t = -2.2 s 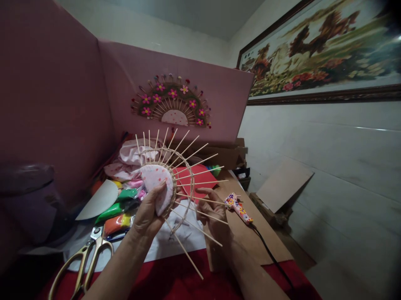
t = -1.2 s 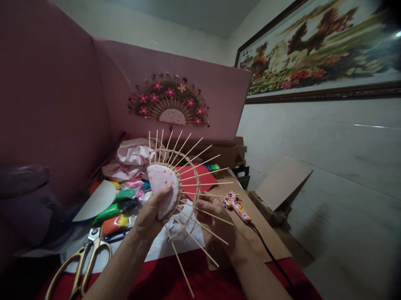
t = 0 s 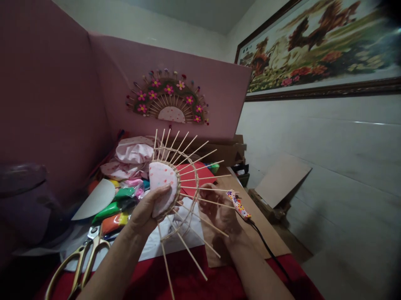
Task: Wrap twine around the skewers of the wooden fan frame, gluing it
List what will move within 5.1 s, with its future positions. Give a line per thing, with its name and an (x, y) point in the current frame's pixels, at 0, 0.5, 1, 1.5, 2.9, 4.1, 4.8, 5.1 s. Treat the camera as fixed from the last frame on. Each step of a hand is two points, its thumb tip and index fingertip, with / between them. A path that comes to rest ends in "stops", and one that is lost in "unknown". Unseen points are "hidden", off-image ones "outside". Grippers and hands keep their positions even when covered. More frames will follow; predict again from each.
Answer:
wooden skewer fan frame with pink base: (175, 185) (166, 180) (169, 179) (168, 180) (162, 182) (163, 183) stops
jute twine: (196, 193) (186, 188) (191, 186) (190, 188) (179, 201) stops
left hand: (171, 189)/(177, 190) (162, 186)/(165, 184) (168, 185)/(170, 180) (166, 185)/(169, 181) (156, 183)/(161, 180) (158, 183)/(161, 181) stops
right hand: (211, 187)/(205, 188) (224, 183)/(218, 190) (197, 186)/(197, 186) (200, 186)/(199, 189) (177, 216)/(178, 218) (181, 229)/(172, 214) (181, 226)/(173, 210) (182, 228)/(174, 210)

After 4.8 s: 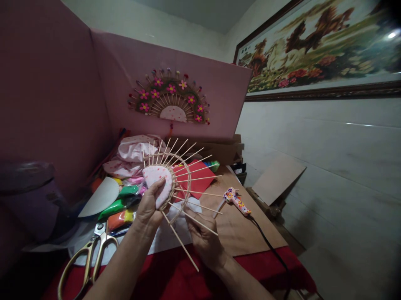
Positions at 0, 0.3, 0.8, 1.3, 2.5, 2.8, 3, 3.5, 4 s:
jute twine: (187, 200) (186, 200) (187, 199) (188, 198) (185, 202) (179, 204) (176, 206) stops
left hand: (166, 182)/(169, 179) (166, 181)/(169, 178) (167, 181)/(171, 178) (167, 182)/(172, 180) (166, 185)/(170, 186) (163, 186)/(165, 191) (161, 186)/(167, 184) (160, 187)/(168, 182) (160, 186)/(162, 192)
right hand: (187, 221)/(180, 206) (188, 222)/(181, 206) (189, 222)/(191, 196) (189, 220)/(187, 196) (186, 220)/(184, 217) (181, 226)/(180, 228) (178, 227)/(177, 230) stops

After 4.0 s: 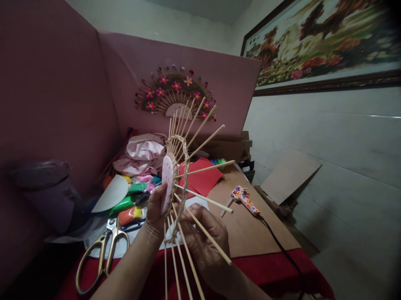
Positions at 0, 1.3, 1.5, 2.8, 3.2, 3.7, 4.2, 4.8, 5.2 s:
wooden skewer fan frame with pink base: (175, 182) (178, 181) (179, 181) (181, 181) (185, 182) (178, 179) (172, 180) (172, 182) (175, 179)
jute twine: (182, 204) (188, 203) (191, 203) (196, 204) (203, 208) (193, 205) (181, 203) (179, 205) (188, 202)
left hand: (167, 184)/(169, 190) (171, 183)/(178, 187) (173, 184)/(179, 187) (173, 185)/(179, 184) (178, 187)/(183, 190) (170, 183)/(175, 183) (166, 183)/(172, 181) (166, 184)/(174, 180) (169, 178)/(173, 175)
right hand: (183, 225)/(183, 228) (193, 224)/(188, 221) (195, 224)/(189, 221) (194, 222)/(196, 222) (199, 226)/(203, 225) (221, 229)/(226, 234) (217, 215)/(211, 219) (188, 238)/(180, 227) (192, 220)/(188, 211)

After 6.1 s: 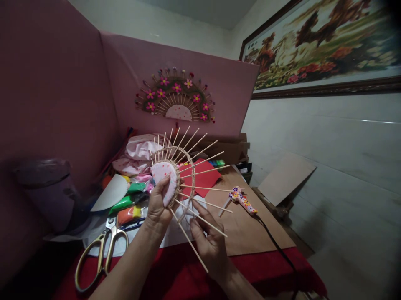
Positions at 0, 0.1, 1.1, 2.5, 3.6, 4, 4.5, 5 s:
wooden skewer fan frame with pink base: (177, 178) (177, 178) (177, 177) (176, 179) (181, 181) (185, 184) stops
left hand: (170, 179)/(174, 176) (171, 178)/(174, 176) (171, 178)/(173, 176) (170, 179)/(171, 175) (175, 180)/(180, 180) (179, 181)/(185, 181) (180, 183)/(186, 181) (178, 182)/(183, 183)
right hand: (194, 222)/(192, 200) (195, 223)/(191, 201) (197, 223)/(191, 207) (195, 223)/(187, 209) (191, 219)/(186, 216) (192, 224)/(186, 226) stops

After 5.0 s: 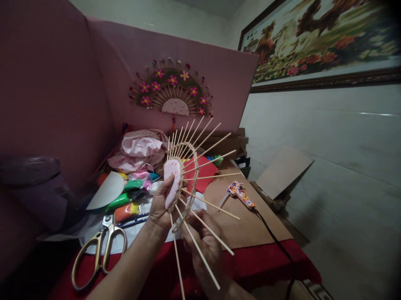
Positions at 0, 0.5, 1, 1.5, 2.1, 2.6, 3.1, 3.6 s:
right hand: (184, 223)/(185, 225) (188, 231)/(182, 219) (187, 228)/(180, 226) (190, 230)/(196, 236) (194, 228)/(197, 235) unknown

